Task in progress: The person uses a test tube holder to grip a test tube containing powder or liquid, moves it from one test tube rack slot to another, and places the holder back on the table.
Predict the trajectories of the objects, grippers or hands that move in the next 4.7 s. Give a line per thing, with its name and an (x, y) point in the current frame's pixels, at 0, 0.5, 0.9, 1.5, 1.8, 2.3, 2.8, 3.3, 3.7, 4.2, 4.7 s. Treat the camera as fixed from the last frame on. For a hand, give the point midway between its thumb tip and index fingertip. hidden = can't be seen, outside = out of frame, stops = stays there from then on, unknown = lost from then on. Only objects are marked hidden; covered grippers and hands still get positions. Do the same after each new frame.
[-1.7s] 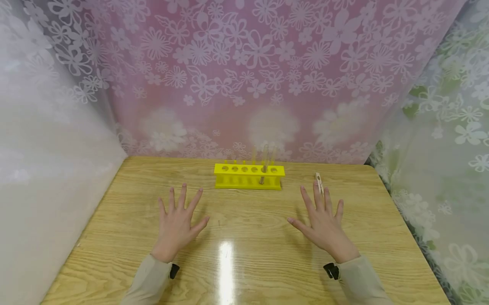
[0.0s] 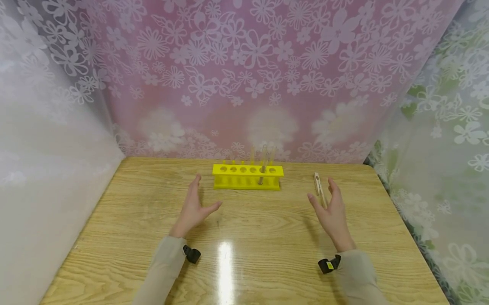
wooden test tube holder clamp: (320, 190) (320, 190) (320, 190) (317, 186) (316, 186) (315, 184) (314, 185) (316, 185) (317, 184) (318, 183) (318, 177)
left hand: (216, 186) (219, 183) (220, 179) (224, 174) (226, 175) (227, 176) (226, 175) (226, 175) (227, 173) (230, 174) (231, 176)

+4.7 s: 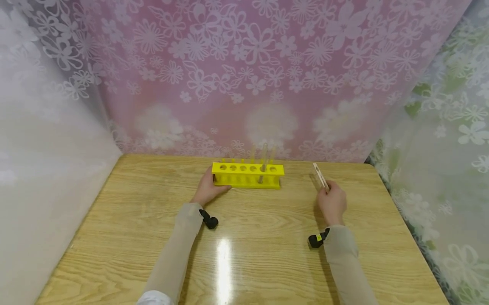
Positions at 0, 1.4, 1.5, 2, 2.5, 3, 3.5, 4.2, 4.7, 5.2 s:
wooden test tube holder clamp: (322, 180) (313, 166) (311, 165) (305, 164) (293, 163) (281, 161) (276, 162) stops
right hand: (329, 183) (318, 170) (316, 170) (309, 169) (298, 169) (288, 168) (283, 168) stops

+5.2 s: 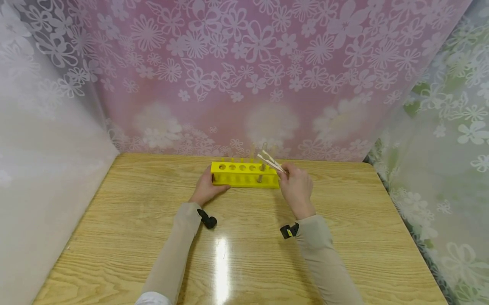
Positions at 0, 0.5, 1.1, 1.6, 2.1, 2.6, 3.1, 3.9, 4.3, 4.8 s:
glass test tube with gray powder: (263, 164) (263, 164) (263, 164) (262, 164) (262, 165) (263, 163) (263, 161) (266, 157) (268, 155) (272, 153)

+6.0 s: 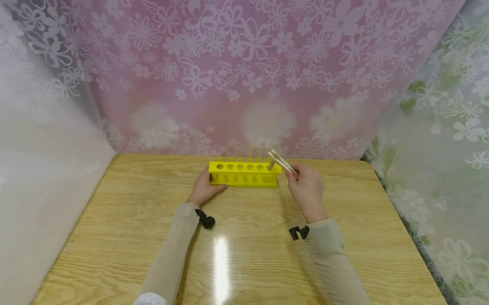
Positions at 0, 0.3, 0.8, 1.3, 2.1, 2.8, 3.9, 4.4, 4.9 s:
wooden test tube holder clamp: (283, 164) (282, 165) (281, 167) (279, 170) (279, 170) (282, 167) (288, 159) (297, 157) (305, 164)
right hand: (292, 169) (291, 171) (290, 173) (288, 175) (288, 175) (290, 173) (295, 166) (303, 164) (309, 168)

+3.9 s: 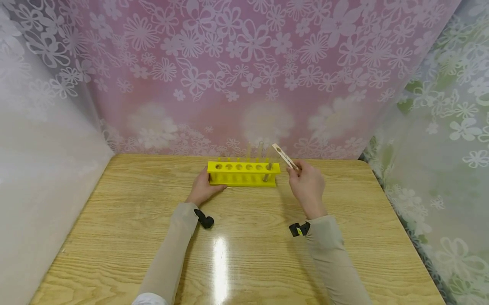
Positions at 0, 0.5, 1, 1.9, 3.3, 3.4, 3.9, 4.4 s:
wooden test tube holder clamp: (287, 158) (296, 157) (304, 164) (310, 180) (313, 186) stops
right hand: (293, 165) (301, 164) (307, 168) (315, 184) (316, 189) stops

